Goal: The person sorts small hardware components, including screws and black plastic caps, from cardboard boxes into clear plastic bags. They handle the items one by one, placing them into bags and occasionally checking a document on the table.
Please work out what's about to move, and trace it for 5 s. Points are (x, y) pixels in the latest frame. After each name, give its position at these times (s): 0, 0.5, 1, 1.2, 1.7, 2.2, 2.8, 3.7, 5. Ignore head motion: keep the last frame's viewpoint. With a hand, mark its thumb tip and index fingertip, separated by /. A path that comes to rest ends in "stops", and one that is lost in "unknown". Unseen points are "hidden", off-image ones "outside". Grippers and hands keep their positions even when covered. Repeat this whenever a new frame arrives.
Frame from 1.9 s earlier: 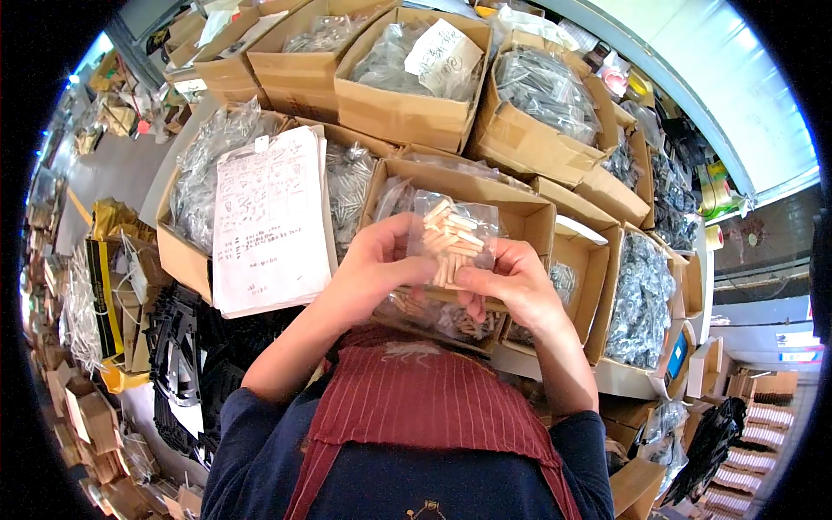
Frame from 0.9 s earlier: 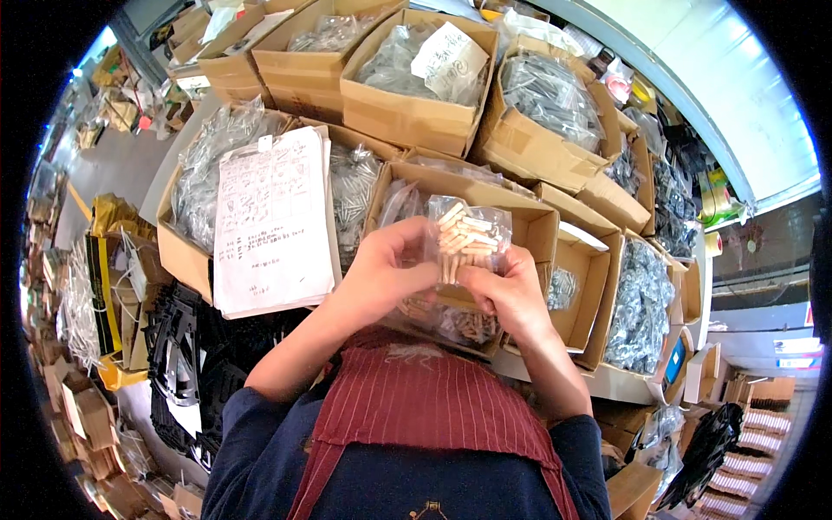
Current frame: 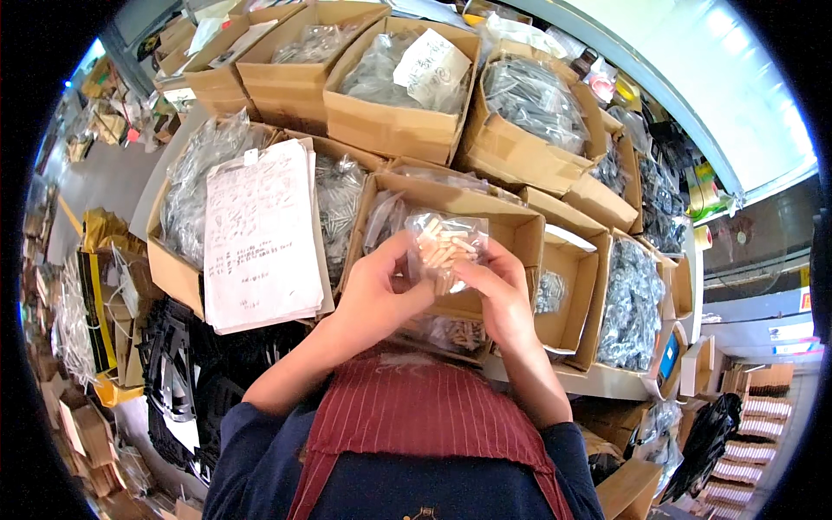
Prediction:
clear bag of wooden dowels: (446, 248) (455, 250) (452, 253) (450, 253) (449, 256) (455, 259) (451, 259) (450, 264) (434, 267)
left hand: (428, 284)/(433, 249) (437, 280)/(437, 258) (432, 264)/(435, 242) (427, 259)/(435, 235) (435, 257)/(440, 237) (437, 256)/(437, 247) (438, 253)/(442, 243) (442, 259)/(438, 255) (383, 207)/(395, 217)
right hand: (462, 268)/(450, 238) (464, 266)/(457, 239) (454, 266)/(452, 241) (451, 268)/(450, 241) (465, 261)/(467, 240) (468, 259)/(462, 237) (485, 250)/(469, 238) (470, 251)/(464, 242) (472, 267)/(468, 255)

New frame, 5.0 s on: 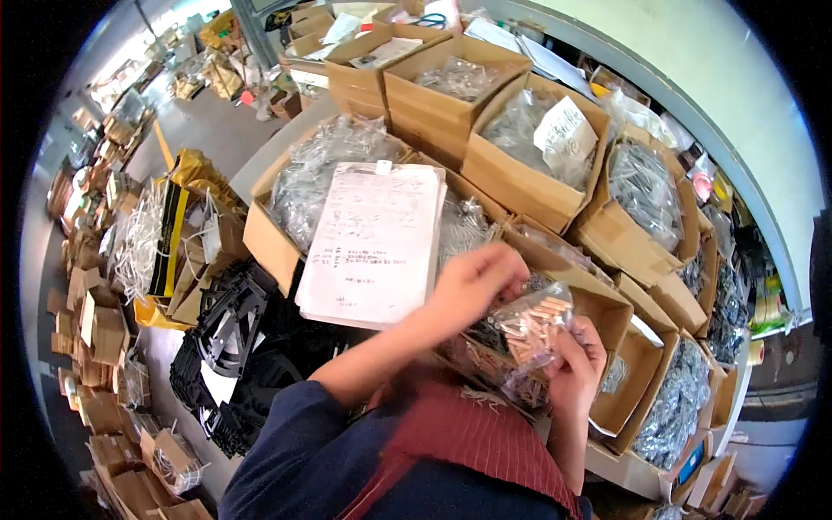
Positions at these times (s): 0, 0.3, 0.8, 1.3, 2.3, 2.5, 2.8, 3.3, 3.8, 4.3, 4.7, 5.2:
clear bag of wooden dowels: (533, 325) (620, 331) (624, 356) stops
clear bag of long screws: hidden (570, 332) (570, 332) (570, 332) (576, 318) (577, 313) (580, 306) (555, 308) (554, 302) (557, 299) (552, 299) (545, 298)
left hand: (508, 260)/(514, 271) (388, 208)/(378, 191) (395, 219)/(397, 194) (397, 221)/(395, 193) (396, 221)/(393, 192) (397, 222)/(395, 196) (508, 285)/(509, 251) (541, 323)/(549, 309) (537, 317)/(535, 311) (538, 313)/(544, 311) (537, 318)/(545, 307) (532, 320)/(542, 304)
right hand: (565, 335)/(564, 323) (642, 347)/(637, 329) (657, 374)/(662, 361) (606, 375)/(609, 370) (573, 326)/(559, 297) (576, 330)/(569, 315) (590, 311)/(590, 304) (552, 320)/(556, 302) (546, 325)/(549, 309) (558, 324)/(556, 306) (557, 324)/(554, 306) (551, 322)/(556, 307)

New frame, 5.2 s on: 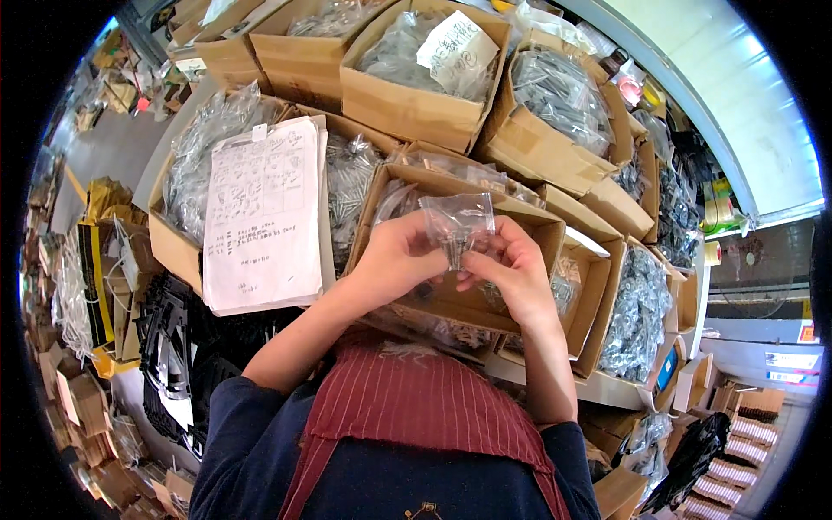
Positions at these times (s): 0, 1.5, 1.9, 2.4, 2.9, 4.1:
clear bag of long screws: (458, 229) (469, 230) (470, 232) (464, 232) (641, 288) hidden
left hand: (446, 257)/(455, 236) (446, 258)/(450, 234) (445, 260)/(452, 239) (450, 262)/(454, 239) (308, 164)/(307, 148) (295, 182)/(299, 150)
right hand: (468, 256)/(471, 237) (467, 258)/(472, 215) (465, 264)/(471, 216) (463, 264)/(469, 217) (631, 304)/(644, 289) (489, 211)/(478, 199)

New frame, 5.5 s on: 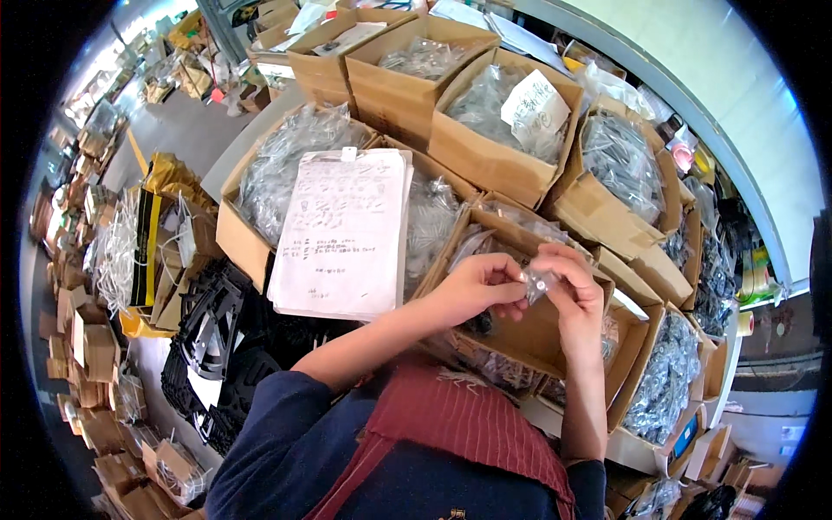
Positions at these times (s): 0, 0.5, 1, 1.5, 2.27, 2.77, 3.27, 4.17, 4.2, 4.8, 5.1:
tiny clear bag of metal fasteners: (536, 282) (533, 269) (525, 267) (524, 263) (517, 274) (517, 277) (674, 323) hidden hidden hidden hidden
left hand: (523, 285)/(522, 285) (523, 284)/(520, 291) (514, 281)/(510, 289) (518, 285)/(516, 286) (512, 296)/(511, 294) (511, 294)/(511, 295) (427, 217)/(436, 197) (318, 225)/(307, 197) (320, 223)/(309, 195) (312, 222)/(307, 196) (313, 222)/(307, 196)
right hand: (546, 285)/(548, 268) (531, 287)/(533, 289) (530, 285)/(526, 292) (532, 283)/(526, 286) (528, 298)/(525, 296) (524, 301)/(523, 299) (655, 320)/(658, 316) (593, 316)/(584, 304) (584, 316)/(575, 305) (514, 291)/(525, 266) (527, 266)/(523, 257)

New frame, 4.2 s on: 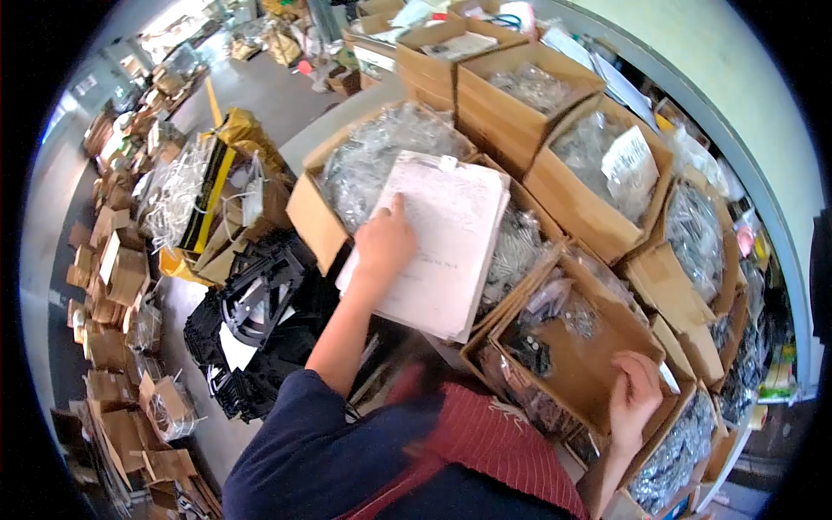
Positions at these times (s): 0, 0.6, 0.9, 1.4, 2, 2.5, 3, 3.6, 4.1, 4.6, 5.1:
clear bag of short silver screws: (578, 318) (578, 318) (588, 322) (607, 334) (595, 335) (594, 340) (583, 355) (609, 336) (613, 339) (608, 324) (600, 331)
left hand: (400, 225)/(394, 195) (392, 223)/(392, 195) (394, 222)/(392, 195) (400, 226)/(400, 202) (611, 300)/(615, 316) (596, 329)/(594, 317) (597, 322)/(597, 323) (595, 321)/(599, 310) (592, 316)/(601, 308) (585, 311)/(588, 295) (587, 324)/(587, 307)
right hand: (631, 376)/(626, 364) (572, 338)/(588, 316) (590, 316)/(588, 307) (633, 299)/(603, 310) (611, 380)/(606, 354) (608, 326)/(612, 319) (610, 329)/(610, 318) (613, 328)/(607, 324) (622, 330)/(613, 328) (612, 328)/(608, 328) (596, 337)/(597, 329)

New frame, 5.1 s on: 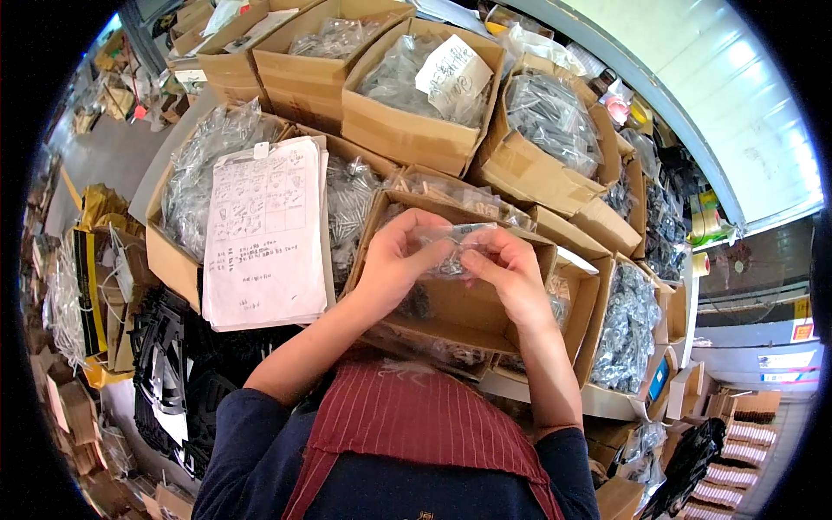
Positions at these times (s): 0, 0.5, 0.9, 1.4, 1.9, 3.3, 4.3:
clear bag of short silver screws: (454, 251) (453, 256) (453, 261) (460, 267) (468, 257) (475, 243) (465, 248)
left hand: (449, 247)/(445, 230) (449, 248)/(446, 235) (451, 247)/(454, 241) (461, 259)/(449, 253) (457, 246)/(449, 235) (432, 227)/(433, 219) (453, 237)/(446, 241)
right hand: (466, 257)/(464, 248) (464, 260)/(464, 254) (468, 260)/(464, 259) (468, 260)/(469, 264) (476, 247)/(477, 254) (480, 251)/(480, 245) (474, 244)/(468, 241)

